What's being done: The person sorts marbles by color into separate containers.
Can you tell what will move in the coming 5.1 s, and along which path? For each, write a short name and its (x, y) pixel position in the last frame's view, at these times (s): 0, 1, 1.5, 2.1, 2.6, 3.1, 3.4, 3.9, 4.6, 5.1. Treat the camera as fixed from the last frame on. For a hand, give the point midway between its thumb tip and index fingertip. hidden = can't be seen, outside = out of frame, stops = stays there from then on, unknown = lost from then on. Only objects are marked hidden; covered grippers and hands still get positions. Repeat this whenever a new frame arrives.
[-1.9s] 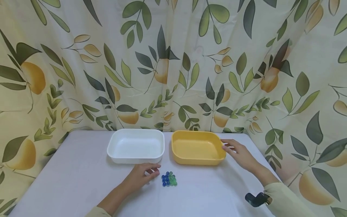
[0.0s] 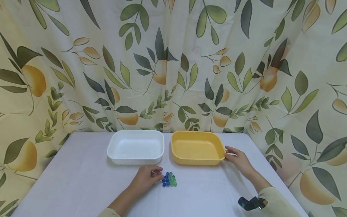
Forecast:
blue glass marble: (164, 177) (164, 177) (164, 176) (164, 175) (163, 175) (163, 173) (162, 172) (164, 169) (170, 165) (175, 154)
left hand: (170, 174) (170, 174) (171, 176) (171, 176) (171, 176) (169, 174) (169, 173) (171, 170) (177, 166) (182, 156)

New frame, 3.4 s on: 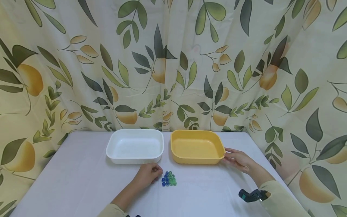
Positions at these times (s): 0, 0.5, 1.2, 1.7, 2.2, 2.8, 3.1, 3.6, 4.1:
blue glass marble: (162, 172) (163, 169) (169, 165) (174, 155) (177, 147) (179, 144) (180, 143) (181, 140) (214, 154)
left hand: (169, 172) (170, 170) (176, 165) (181, 155) (183, 146) (185, 143) (185, 141) (185, 139) (184, 138)

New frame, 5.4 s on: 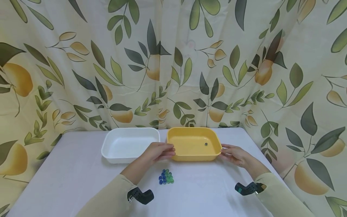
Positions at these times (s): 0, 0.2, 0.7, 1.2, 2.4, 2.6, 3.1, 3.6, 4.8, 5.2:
blue glass marble: (160, 178) (160, 178) (160, 178) (160, 178) (161, 177) (161, 177) (161, 176) (160, 175) (163, 166) (167, 162)
left hand: (179, 146) (176, 148) (168, 158) (163, 168) (167, 176) (167, 177) (167, 176) (166, 174) (169, 165) (173, 161)

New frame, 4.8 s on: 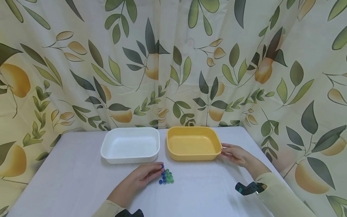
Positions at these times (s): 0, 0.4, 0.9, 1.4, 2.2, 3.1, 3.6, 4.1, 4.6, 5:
blue glass marble: (162, 166) (167, 163) (172, 152) (174, 146) (174, 141) (175, 139) stops
left hand: (169, 165) (173, 161) (177, 150) (181, 145) (180, 140) (180, 137) (179, 137) (180, 139) (178, 145) (171, 151)

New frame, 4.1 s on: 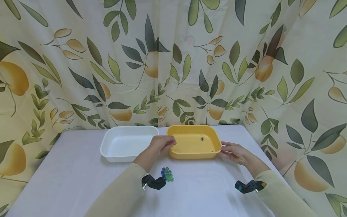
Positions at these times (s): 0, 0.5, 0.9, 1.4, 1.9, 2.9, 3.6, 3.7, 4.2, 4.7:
blue glass marble: (160, 180) (160, 180) (160, 180) (160, 180) (160, 180) (161, 179) (161, 179) (161, 178) (159, 176) (161, 169)
left hand: (180, 138) (177, 143) (171, 150) (162, 166) (164, 174) (167, 180) (167, 179) (167, 178) (165, 176) (167, 170)

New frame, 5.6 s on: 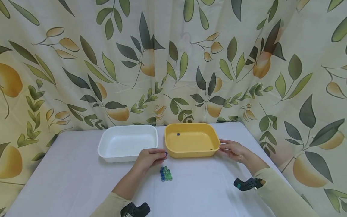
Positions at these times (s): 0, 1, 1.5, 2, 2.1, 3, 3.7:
blue glass marble: (166, 153) (169, 139) (171, 137) (172, 134) (172, 134) (198, 134) (198, 134)
left hand: (172, 152) (175, 138) (176, 136) (176, 134) (177, 133) (177, 132) (176, 140)

